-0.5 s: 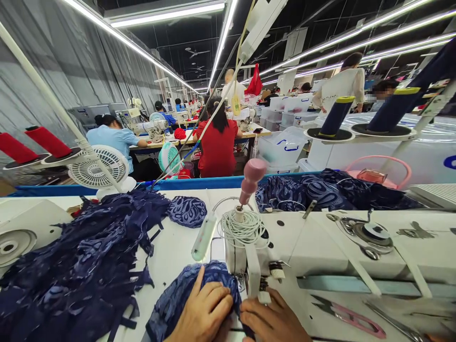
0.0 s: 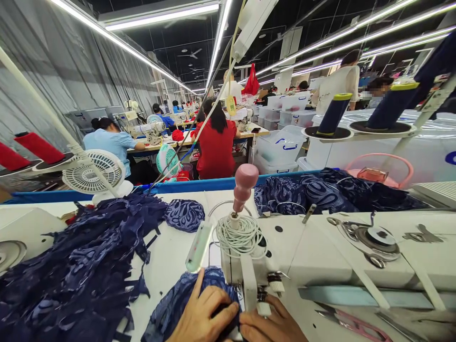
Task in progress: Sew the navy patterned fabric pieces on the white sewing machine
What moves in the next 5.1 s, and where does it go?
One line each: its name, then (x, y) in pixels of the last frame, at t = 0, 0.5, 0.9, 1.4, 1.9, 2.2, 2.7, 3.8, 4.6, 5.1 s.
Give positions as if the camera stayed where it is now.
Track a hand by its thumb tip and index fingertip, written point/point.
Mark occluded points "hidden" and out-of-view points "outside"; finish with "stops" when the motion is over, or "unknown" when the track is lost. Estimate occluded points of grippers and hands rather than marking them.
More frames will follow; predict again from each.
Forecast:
navy patterned fabric piece: (191, 302) (190, 285) (190, 281) (193, 285) (195, 280) (197, 281) (199, 277) (199, 273) (201, 277) (203, 275)
left hand: outside/(238, 305) (236, 313)/(239, 294) (215, 306)/(225, 308) (224, 310)/(234, 314) (224, 309)/(239, 305) (220, 306)/(235, 303) (223, 315)/(235, 311) (226, 305)/(235, 296) (227, 303)/(236, 300) (225, 309)/(237, 308)
right hand: (248, 327)/(244, 331) (241, 326)/(236, 308) (239, 338)/(235, 314) outside/(238, 333) (242, 340)/(238, 328) outside/(238, 333) (247, 338)/(241, 341) (244, 340)/(233, 328) outside/(232, 329) (242, 341)/(239, 339)

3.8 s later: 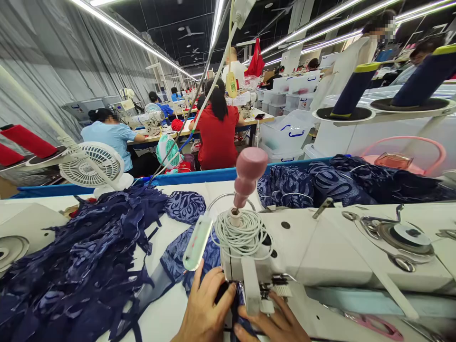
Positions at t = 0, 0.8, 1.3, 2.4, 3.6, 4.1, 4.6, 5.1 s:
left hand: (227, 298)/(236, 289) (228, 296)/(238, 293) (227, 302)/(239, 301) (235, 310)/(242, 301) (225, 294)/(238, 291) (223, 292)/(235, 295) (234, 303)/(242, 293) (227, 299)/(236, 301)
right hand: (245, 331)/(235, 319) (240, 335)/(234, 320) (243, 333)/(241, 331) outside/(242, 325) outside/(236, 314) (244, 333)/(232, 311) (253, 303)/(241, 298) (250, 303)/(240, 293)

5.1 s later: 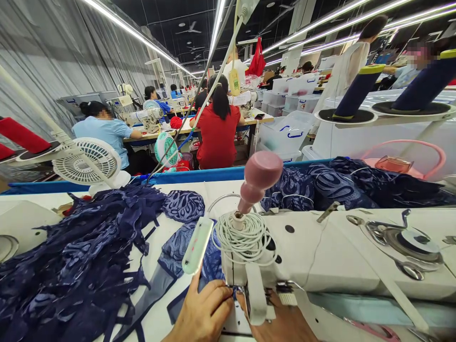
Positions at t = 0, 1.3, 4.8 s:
navy patterned fabric piece: (192, 266) (189, 268) (198, 311)
right hand: (249, 305)/(239, 295) (254, 310)/(239, 305) unknown

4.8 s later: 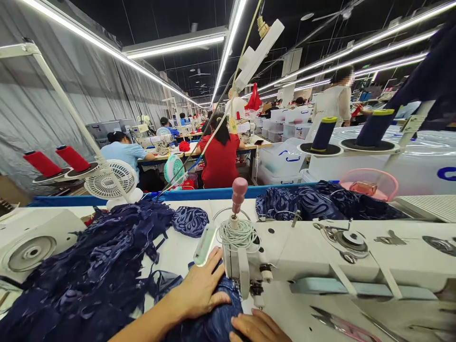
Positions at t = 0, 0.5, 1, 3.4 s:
navy patterned fabric piece: (203, 314) (194, 305) (197, 303) (187, 333)
left hand: (231, 300)/(235, 264) (225, 306)/(240, 288) (225, 298)/(236, 293) outside/(217, 337)

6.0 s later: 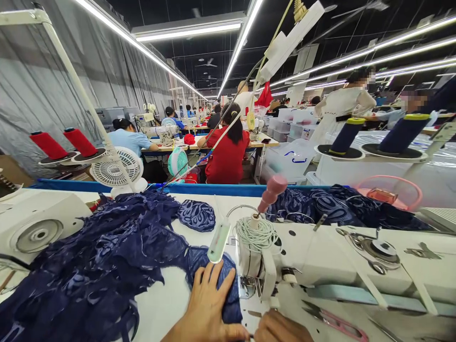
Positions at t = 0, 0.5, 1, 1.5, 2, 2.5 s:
navy patterned fabric piece: (203, 269) (208, 266) (209, 269) (212, 266) (215, 263) (215, 262)
left hand: (246, 339)/(234, 270) (251, 324)/(245, 293) (246, 320)/(244, 300) (245, 312)/(245, 296) (240, 300)/(243, 286) (235, 296)/(241, 278)

